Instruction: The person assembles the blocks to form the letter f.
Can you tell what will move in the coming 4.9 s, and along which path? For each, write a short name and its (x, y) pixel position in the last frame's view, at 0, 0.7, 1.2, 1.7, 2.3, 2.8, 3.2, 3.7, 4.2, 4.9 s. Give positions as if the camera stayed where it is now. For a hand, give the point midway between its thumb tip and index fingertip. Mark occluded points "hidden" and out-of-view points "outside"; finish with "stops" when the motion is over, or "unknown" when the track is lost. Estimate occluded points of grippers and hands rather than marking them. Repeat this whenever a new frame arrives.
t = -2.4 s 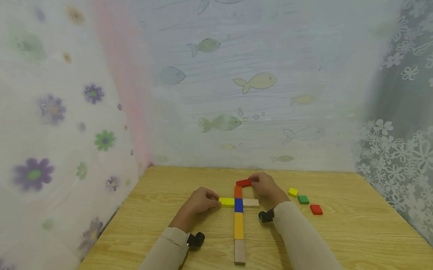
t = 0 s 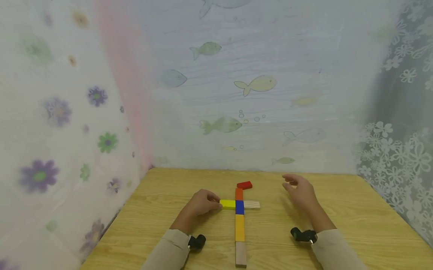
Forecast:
small yellow square block: (293, 194) (293, 194) (294, 193) (294, 193) (294, 193) (293, 193) (293, 191) (289, 188) (286, 182) (279, 180)
right hand: (280, 179) (292, 188) (291, 193) (292, 194) (292, 194) (291, 194) (291, 192) (287, 189) (284, 183) (278, 182)

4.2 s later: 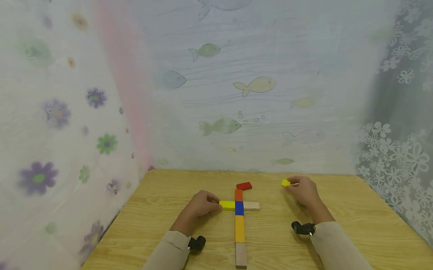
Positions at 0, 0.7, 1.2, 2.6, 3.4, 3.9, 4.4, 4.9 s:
small yellow square block: (286, 183) (278, 181) (273, 180) (260, 184) (255, 183) (256, 184) (256, 183) hidden
right hand: (284, 184) (278, 183) (272, 181) (260, 185) (256, 184) stops

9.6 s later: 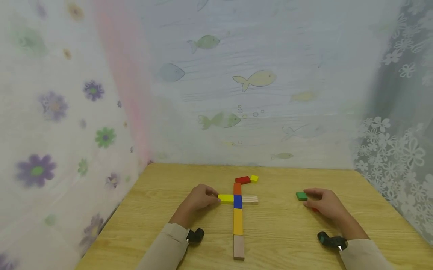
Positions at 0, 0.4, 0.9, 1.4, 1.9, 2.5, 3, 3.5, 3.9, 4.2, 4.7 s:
green square block: (301, 196) (301, 197) (300, 196) (298, 193) (292, 187) (277, 179) (274, 175) (270, 173) (266, 175) (263, 178) (263, 180)
right hand: (301, 196) (301, 198) (301, 198) (298, 194) (292, 189) (278, 180) (274, 176) (270, 175) (266, 177) (264, 180) (265, 182)

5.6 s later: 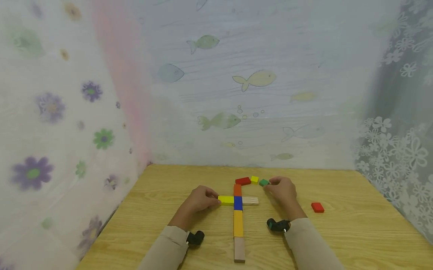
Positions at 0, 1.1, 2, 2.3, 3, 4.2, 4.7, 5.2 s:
right hand: (265, 184) (265, 182) (262, 183) (262, 183) (263, 181) (276, 187) (297, 192) (317, 197)

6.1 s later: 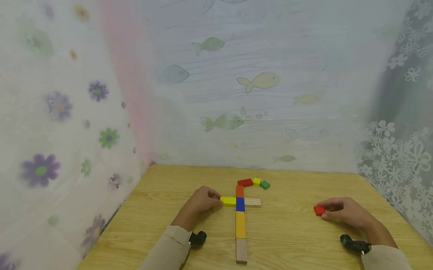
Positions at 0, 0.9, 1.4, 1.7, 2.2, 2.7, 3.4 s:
small red square block: (319, 210) (319, 209) (316, 208) (314, 205) (300, 193) (285, 187) (277, 180)
right hand: (319, 209) (318, 207) (315, 207) (312, 205) (297, 192) (283, 186) (276, 180)

